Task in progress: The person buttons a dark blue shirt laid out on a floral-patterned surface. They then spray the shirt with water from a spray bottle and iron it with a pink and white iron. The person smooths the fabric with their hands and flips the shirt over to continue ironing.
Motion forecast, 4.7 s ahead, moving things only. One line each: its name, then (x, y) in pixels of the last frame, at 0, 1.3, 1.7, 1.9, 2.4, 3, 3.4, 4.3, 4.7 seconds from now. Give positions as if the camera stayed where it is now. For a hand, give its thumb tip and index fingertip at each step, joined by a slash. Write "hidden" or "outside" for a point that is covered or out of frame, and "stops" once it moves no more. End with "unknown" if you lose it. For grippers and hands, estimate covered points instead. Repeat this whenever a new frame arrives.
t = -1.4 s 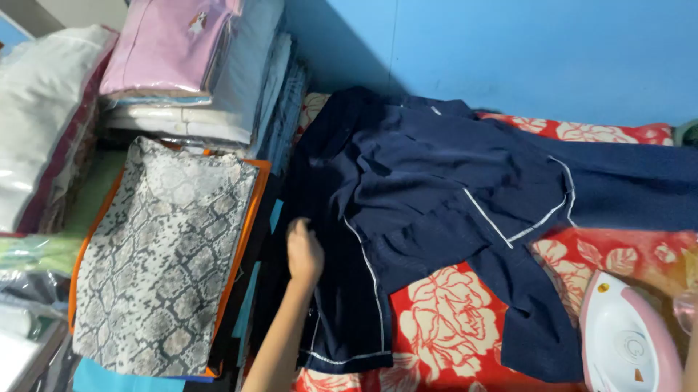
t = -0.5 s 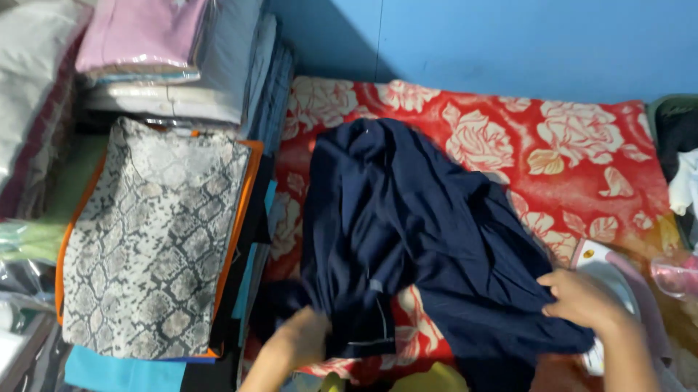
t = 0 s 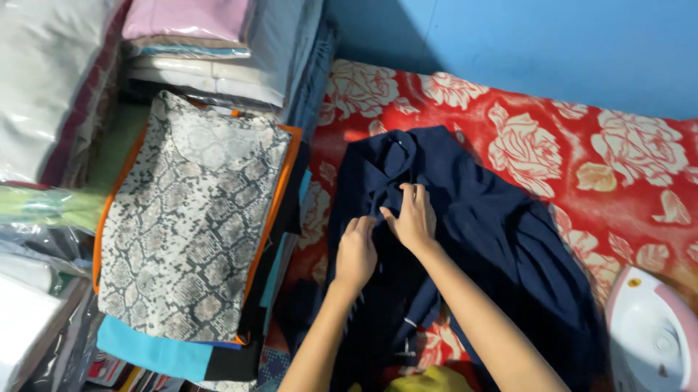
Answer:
dark blue button-up shirt: (447, 261) (434, 255) (433, 255) (433, 254) (430, 242) (442, 243) (451, 245) (445, 245) (426, 262)
right hand: (384, 211)/(402, 189) (435, 194)/(440, 192) (433, 202)/(441, 199) (424, 202)/(432, 200) (460, 158)/(465, 166) (389, 208)/(393, 206) (403, 210)/(405, 207) (400, 209)/(403, 209) (412, 215)/(412, 213)

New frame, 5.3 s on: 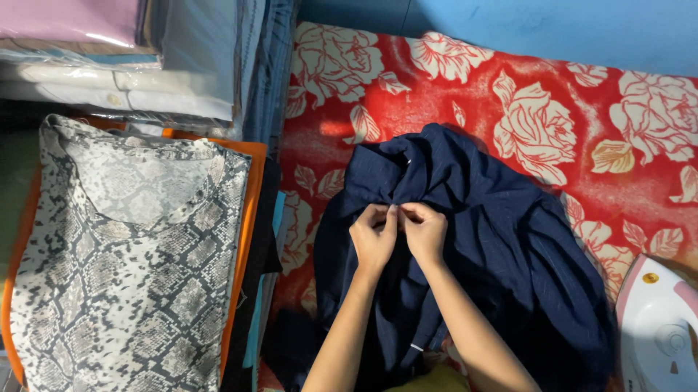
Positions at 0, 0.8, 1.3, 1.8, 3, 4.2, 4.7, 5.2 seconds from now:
dark blue button-up shirt: (458, 261) (459, 258) (438, 259) (446, 241) (489, 311) (521, 282) (534, 342) (559, 301)
left hand: (394, 210)/(395, 214) (383, 205)/(388, 205) (388, 203)/(378, 200) (377, 162)/(378, 155) (396, 227)/(413, 229) (360, 168)/(375, 147) unknown
right hand: (396, 212)/(396, 207) (393, 208)/(395, 205) (404, 200)/(402, 199) (522, 137)/(535, 131) (536, 214)/(541, 214) outside outside outside

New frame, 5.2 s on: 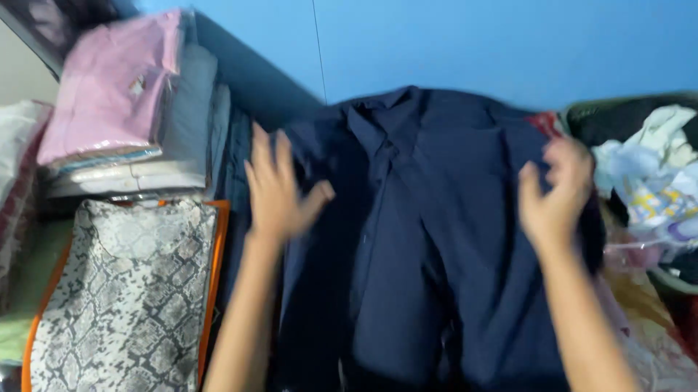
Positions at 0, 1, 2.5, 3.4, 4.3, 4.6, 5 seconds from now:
dark blue button-up shirt: (420, 250) (408, 299) (402, 280) (418, 293) (407, 289) (401, 295) (402, 296)
left hand: (319, 193)/(284, 154) outside (412, 316)/(410, 292) (413, 275)/(407, 274) (386, 264)/(384, 261) (388, 267)/(390, 263) (389, 265)/(390, 262)
right hand: (518, 176)/(542, 150) outside (401, 261)/(406, 253) (425, 258)/(411, 257) (412, 262)/(415, 260) (398, 269)/(401, 266) (400, 266)/(402, 262)

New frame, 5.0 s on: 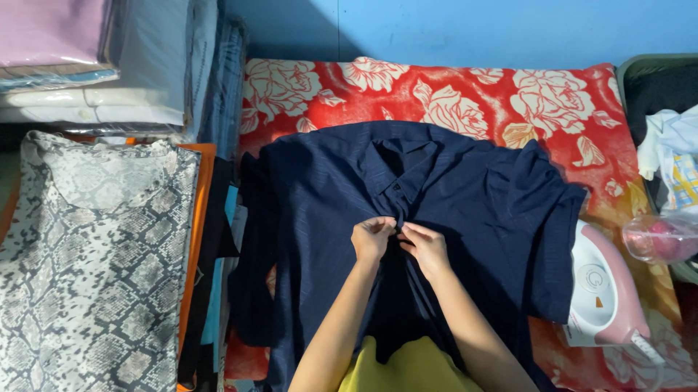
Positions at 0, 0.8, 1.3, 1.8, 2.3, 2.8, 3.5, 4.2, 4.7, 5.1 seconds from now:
dark blue button-up shirt: (401, 259) (402, 259) (398, 257) (400, 261) (412, 262) (418, 261) (403, 256) (405, 247) stops
left hand: (390, 225)/(391, 222) (390, 224)/(387, 224) (384, 222)/(383, 222) (368, 285)/(371, 274) (401, 255)/(397, 256) (406, 247)/(405, 258) (372, 281)/(370, 279) (398, 274)/(399, 276) stops
right hand: (402, 228)/(404, 224) (400, 227)/(402, 224) (409, 251)/(416, 242) (423, 269)/(418, 260) (420, 274)/(422, 262) (427, 282)/(429, 273) (401, 286)/(406, 279) (406, 276)/(409, 272) stops

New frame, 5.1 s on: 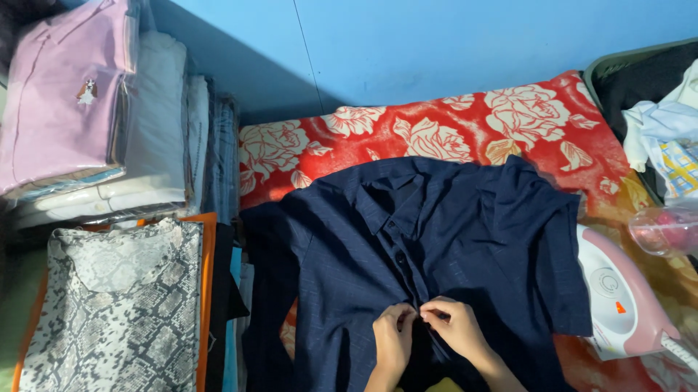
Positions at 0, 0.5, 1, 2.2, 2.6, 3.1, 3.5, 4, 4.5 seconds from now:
dark blue button-up shirt: (414, 281) (413, 279) (415, 281) (405, 211) (419, 216) (422, 221) (416, 222) stops
left hand: (413, 316)/(415, 313) (415, 308)/(411, 307) (414, 310)/(413, 311) (374, 239)/(348, 211) (376, 283)/(373, 278) (353, 296)/(360, 288) (413, 301)/(410, 311) (451, 314)/(453, 320) (464, 327)/(463, 332)
right hand: (425, 317)/(421, 312) (421, 311)/(419, 308) (427, 311)/(423, 313) (442, 208)/(449, 187) (473, 297)/(475, 278) (538, 284)/(528, 280) (471, 318)/(474, 324) (485, 319)/(482, 320) (461, 296)/(462, 271)

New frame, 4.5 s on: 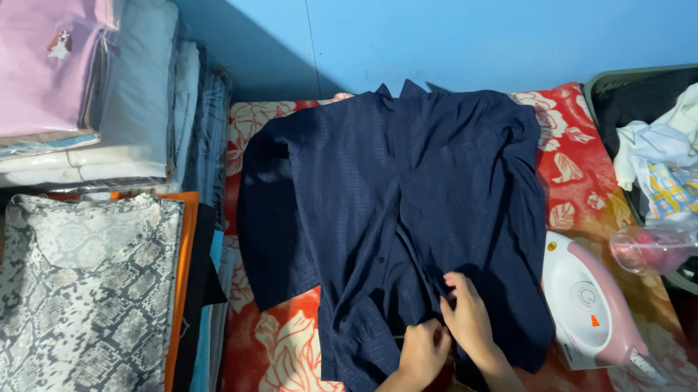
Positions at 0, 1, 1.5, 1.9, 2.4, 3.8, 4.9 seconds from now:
dark blue button-up shirt: (404, 223) (400, 212) (402, 213) (404, 209) (400, 212) (400, 209) (401, 221)
left hand: (444, 333)/(442, 338) (442, 338)/(437, 342) (443, 340)/(439, 344) (400, 243)/(409, 229) (386, 219)/(380, 215) (392, 214)/(391, 217) (380, 271)/(379, 258)
right hand: (444, 303)/(448, 277) (423, 244)/(429, 238) (428, 235)/(415, 228) (416, 219)/(421, 218) (411, 222)/(414, 219) (402, 219)/(402, 217) (419, 264)/(419, 263)

